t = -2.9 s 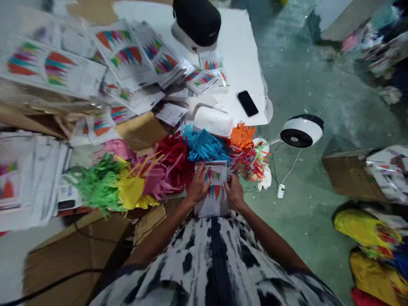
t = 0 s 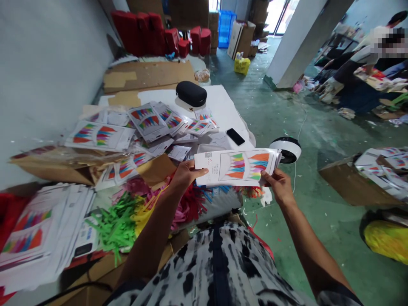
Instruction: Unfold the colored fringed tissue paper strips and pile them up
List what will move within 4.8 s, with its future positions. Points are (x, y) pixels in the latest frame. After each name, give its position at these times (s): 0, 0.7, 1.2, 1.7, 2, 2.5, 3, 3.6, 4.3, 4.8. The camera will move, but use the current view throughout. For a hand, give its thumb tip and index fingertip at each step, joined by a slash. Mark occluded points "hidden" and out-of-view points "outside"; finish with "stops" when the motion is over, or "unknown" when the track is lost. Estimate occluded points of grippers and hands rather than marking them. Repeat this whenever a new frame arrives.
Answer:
white printed tassel garland package: (235, 167) (235, 170) (229, 169) (222, 171) (223, 170) (223, 178) (230, 194) (231, 191) (231, 190) (216, 171)
left hand: (211, 172)/(207, 166) (208, 173)/(207, 170) (208, 176)/(205, 171) (202, 168)/(200, 172) (206, 167)/(200, 172) (215, 181)/(217, 179) (230, 174)/(227, 175) (225, 177)/(227, 177) (227, 181)/(224, 176) (208, 167)/(202, 167)
right hand: (261, 171)/(263, 171) (261, 173)/(263, 173) (253, 171)/(256, 173) (246, 176)/(250, 175) (247, 176)/(250, 174) unknown

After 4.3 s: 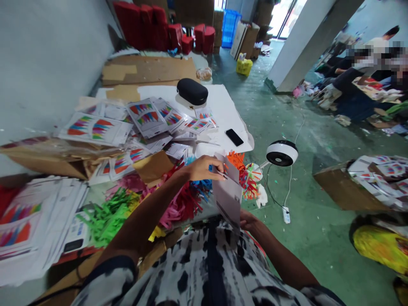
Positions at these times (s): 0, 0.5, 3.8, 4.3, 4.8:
white printed tassel garland package: (228, 190) (214, 171) (217, 172) (216, 169) (214, 174)
left hand: (224, 181)/(222, 176) (207, 166)/(200, 167) (188, 152)/(181, 157) (186, 153)/(179, 152) (204, 162)/(202, 160)
right hand: (228, 214)/(229, 212) (246, 185)/(243, 182) (235, 187)/(234, 182) (229, 193)/(231, 187) (220, 208)/(220, 203)

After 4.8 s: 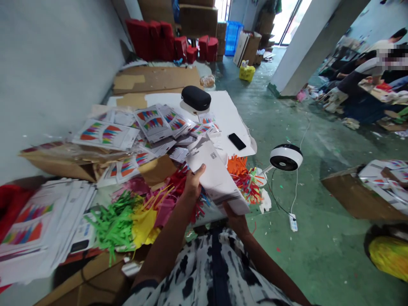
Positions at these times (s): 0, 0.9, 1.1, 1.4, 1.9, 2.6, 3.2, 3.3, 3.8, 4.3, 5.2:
white printed tassel garland package: (215, 177) (226, 199) (229, 199) (228, 199) (219, 203) (217, 198) (218, 200) (217, 195) (217, 194) (217, 193) (216, 196)
left hand: (206, 165)/(204, 163) (215, 187)/(214, 181) (215, 186)/(215, 180) (212, 186)/(213, 182) (201, 178)/(201, 182) (202, 178)/(201, 186) (199, 175)/(197, 192) (197, 175)/(200, 186) (199, 178)/(201, 169) (197, 181)/(193, 180) (198, 179)/(195, 177)
right hand: (222, 211)/(222, 206) (248, 180)/(241, 175) (251, 182)/(245, 178) (252, 185)/(247, 179) (235, 189)/(230, 186) (228, 190)/(231, 180) (234, 176)/(235, 168) (232, 176)/(236, 167) (233, 178)/(231, 167) (239, 177)/(240, 175) (238, 179)/(237, 177)

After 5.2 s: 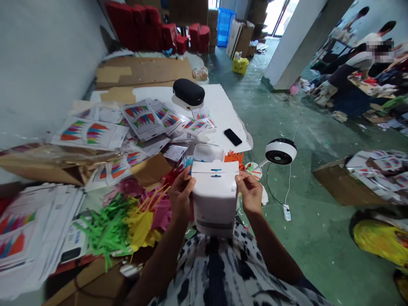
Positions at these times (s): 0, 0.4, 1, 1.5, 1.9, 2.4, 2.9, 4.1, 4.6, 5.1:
white printed tassel garland package: (215, 196) (220, 211) (228, 217) (223, 217) (223, 208) (220, 216) (229, 218) (228, 215) (226, 214) (208, 207)
left hand: (196, 179)/(192, 177) (201, 178)/(200, 173) (211, 186)/(207, 183) (206, 181)/(206, 175) (208, 183)/(209, 180) (211, 180)/(213, 185) (227, 196)/(226, 190) (224, 192)/(223, 187) (220, 187)/(220, 186) (203, 181)/(207, 184)

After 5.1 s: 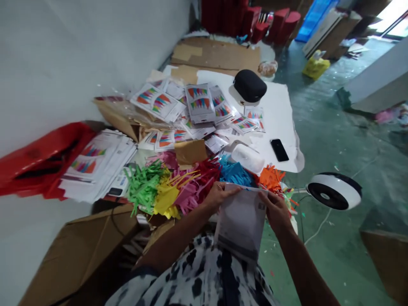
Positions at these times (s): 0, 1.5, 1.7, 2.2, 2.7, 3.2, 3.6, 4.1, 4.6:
white printed tassel garland package: (241, 221) (239, 219) (239, 219) (239, 219) (239, 219) (234, 195) (233, 196) stops
glossy tan sticker sheet: (191, 152) (251, 178) (257, 185) (246, 191) (242, 190) (201, 160) stops
left hand: (241, 188)/(240, 191) (244, 153)/(244, 148) (258, 159)/(260, 160) (259, 173)/(259, 176) (250, 169)/(248, 174) (197, 150)/(191, 140) (236, 192)/(236, 174) stops
right hand: (259, 191)/(254, 191) (283, 174)/(278, 172) (292, 187)/(300, 175) (269, 185)/(267, 175) (264, 185)/(260, 183) (252, 184)/(252, 184) (242, 177)/(243, 178) (237, 176)/(238, 178) (236, 177)/(236, 177)

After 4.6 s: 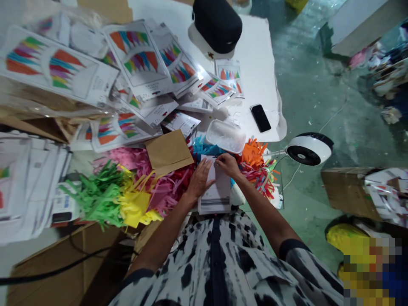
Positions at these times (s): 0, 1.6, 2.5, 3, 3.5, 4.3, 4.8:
white printed tassel garland package: (215, 184) (235, 166) (208, 187) (217, 181) (218, 177) (219, 171) (215, 172)
multicolored bunch of fringed tissue strips: (262, 177) (262, 177) (262, 177) (262, 177) (271, 167) (249, 174) (246, 177)
left hand: (215, 179)/(214, 161) (207, 177)/(211, 152) (213, 184)/(205, 177) (227, 180)/(233, 175) (247, 180)/(240, 173) (247, 183)/(246, 183) (214, 184)/(215, 181)
right hand: (216, 161)/(216, 161) (241, 191)/(234, 176) (234, 204)/(233, 190) (266, 179)/(260, 170) (274, 179)/(270, 171) (247, 186)/(241, 184) (249, 185)/(245, 174)

